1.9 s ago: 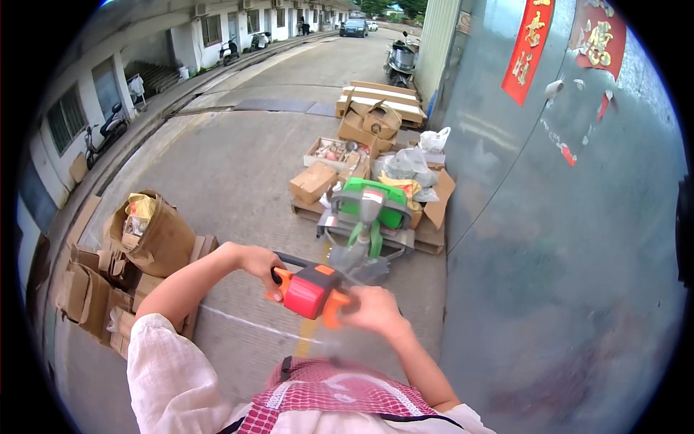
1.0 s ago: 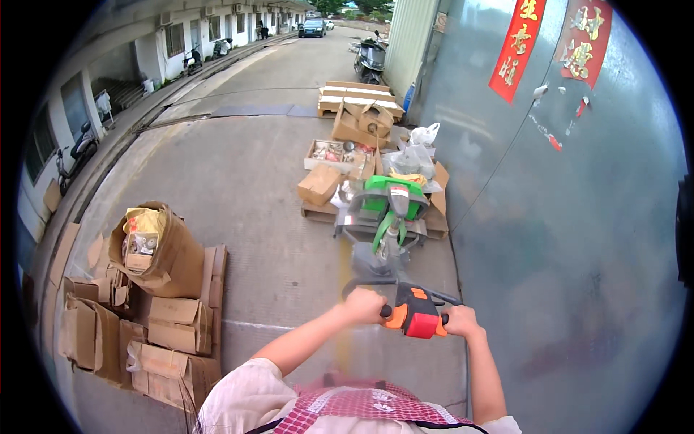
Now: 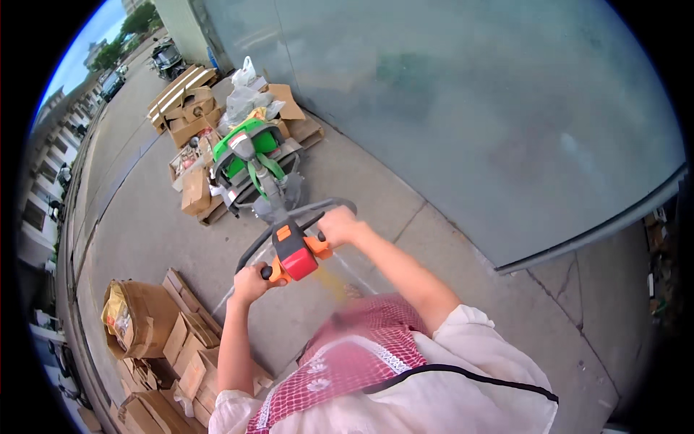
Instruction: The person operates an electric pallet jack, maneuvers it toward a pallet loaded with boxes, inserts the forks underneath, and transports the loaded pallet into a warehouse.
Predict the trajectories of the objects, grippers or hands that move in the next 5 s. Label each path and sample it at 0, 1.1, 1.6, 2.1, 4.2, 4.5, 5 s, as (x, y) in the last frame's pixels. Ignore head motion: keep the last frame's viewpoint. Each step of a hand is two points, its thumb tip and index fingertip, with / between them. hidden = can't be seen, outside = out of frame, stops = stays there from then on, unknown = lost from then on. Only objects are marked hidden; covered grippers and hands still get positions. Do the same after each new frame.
green electric pallet jack: (260, 174) (348, 257) (368, 328) (390, 422) outside (588, 424) (610, 417)
wooden pallet loaded with boxes and bags: (226, 130) (316, 194) (323, 269) (336, 433) (597, 426) (606, 406) (625, 404)
left hand: (286, 283)/(266, 276) (356, 389)/(344, 385) (425, 425)/(397, 423) outside outside outside outside
right hand: (327, 242)/(334, 234) (412, 348)/(412, 341) (455, 372)/(454, 363) (478, 408)/(482, 398) outside outside/(598, 432) (615, 420)/(613, 418)

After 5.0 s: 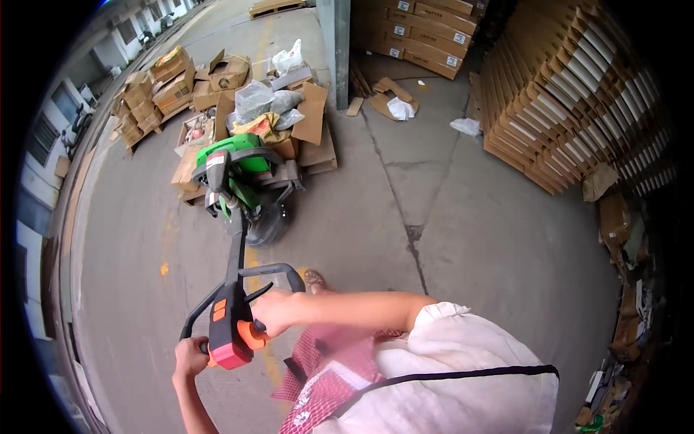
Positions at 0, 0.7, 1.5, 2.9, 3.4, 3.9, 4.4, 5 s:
green electric pallet jack: (236, 193) (208, 235) (340, 359) (421, 403) (519, 421) (588, 344) (602, 374) (606, 399)
wooden pallet loaded with boxes and bags: (245, 119) (202, 125) (276, 295) (411, 370) (542, 422) (622, 279) (635, 339) (631, 388)
left hand: (207, 349)/(207, 342) (261, 413)/(253, 412) (433, 395)/(412, 385) (510, 400)/(498, 406) (570, 412)/(551, 419) (575, 383)/(562, 394) (584, 403)/(573, 413) (581, 422)/(577, 426)
right hand: (265, 332)/(271, 319) (338, 363)/(332, 353) (463, 310)/(454, 305) (533, 330)/(529, 326) (575, 352)/(574, 349) (584, 334)/(582, 328) (595, 355)/(594, 351) (602, 382)/(602, 378)

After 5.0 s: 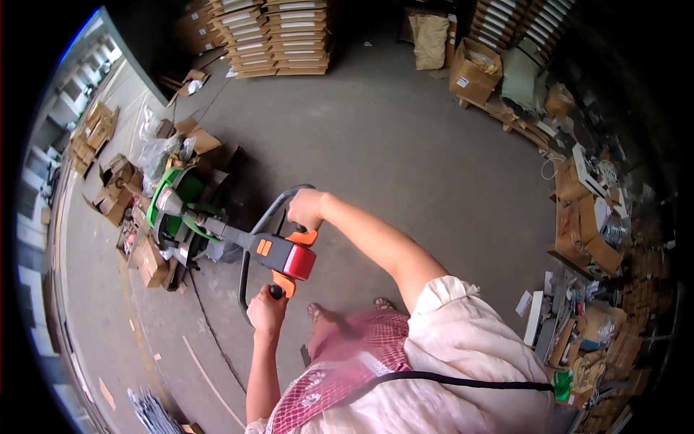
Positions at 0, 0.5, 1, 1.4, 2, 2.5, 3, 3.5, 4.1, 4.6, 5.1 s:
green electric pallet jack: (191, 217) (206, 265) (250, 332) (284, 391) outside outside outside outside outside outside outside
wooden pallet loaded with boxes and bags: (152, 184) (141, 243) (170, 334) (197, 401) outside outside outside outside outside outside outside
left hand: (288, 294)/(276, 297) (372, 348)/(346, 351) (401, 396)/(386, 397) outside outside outside outside outside outside outside outside
right hand: (311, 229)/(309, 223) (381, 273)/(379, 265) (433, 339)/(434, 330) (436, 396)/(437, 388) (471, 433)/(476, 429) outside outside outside outside outside outside

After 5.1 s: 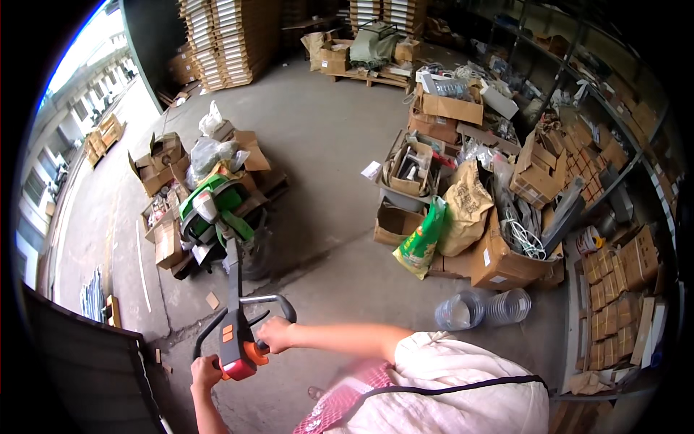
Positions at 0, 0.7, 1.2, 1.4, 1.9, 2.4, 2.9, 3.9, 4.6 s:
green electric pallet jack: (221, 222) (208, 235) (203, 239) (202, 240) (196, 254) (202, 250) (215, 248) (215, 226) (207, 254)
wooden pallet loaded with boxes and bags: (195, 184) (174, 198) (168, 204) (168, 208) (156, 222) (162, 222) (175, 213) (187, 185) (178, 209)
left hand: (221, 365)/(218, 364) (220, 363)/(218, 361) (220, 359)/(220, 359) (222, 359)/(221, 358) (246, 375)/(236, 370) (309, 332)/(307, 324) (341, 268)/(351, 287) (291, 256)/(296, 267) (322, 265)/(320, 284)
right hand: (274, 346)/(271, 340) (271, 342)/(271, 334) (274, 339)/(274, 332) (274, 339)/(275, 332) (296, 343)/(291, 338) (353, 281)/(346, 272) (375, 231)/(363, 225) (340, 206)/(336, 201) (339, 213)/(330, 210)

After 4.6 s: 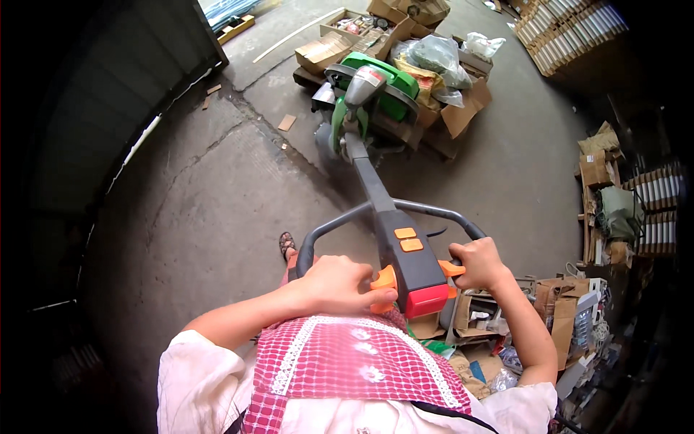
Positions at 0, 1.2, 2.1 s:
green electric pallet jack: (356, 114) (400, 118) (399, 121)
wooden pallet loaded with boxes and bags: (399, 54) (437, 60) (435, 68)
left hand: (383, 289)/(362, 278) (364, 264)/(353, 250) (362, 272)/(351, 231)
right hand: (455, 271)/(457, 261) (454, 271)/(455, 258) (443, 263)/(437, 214)

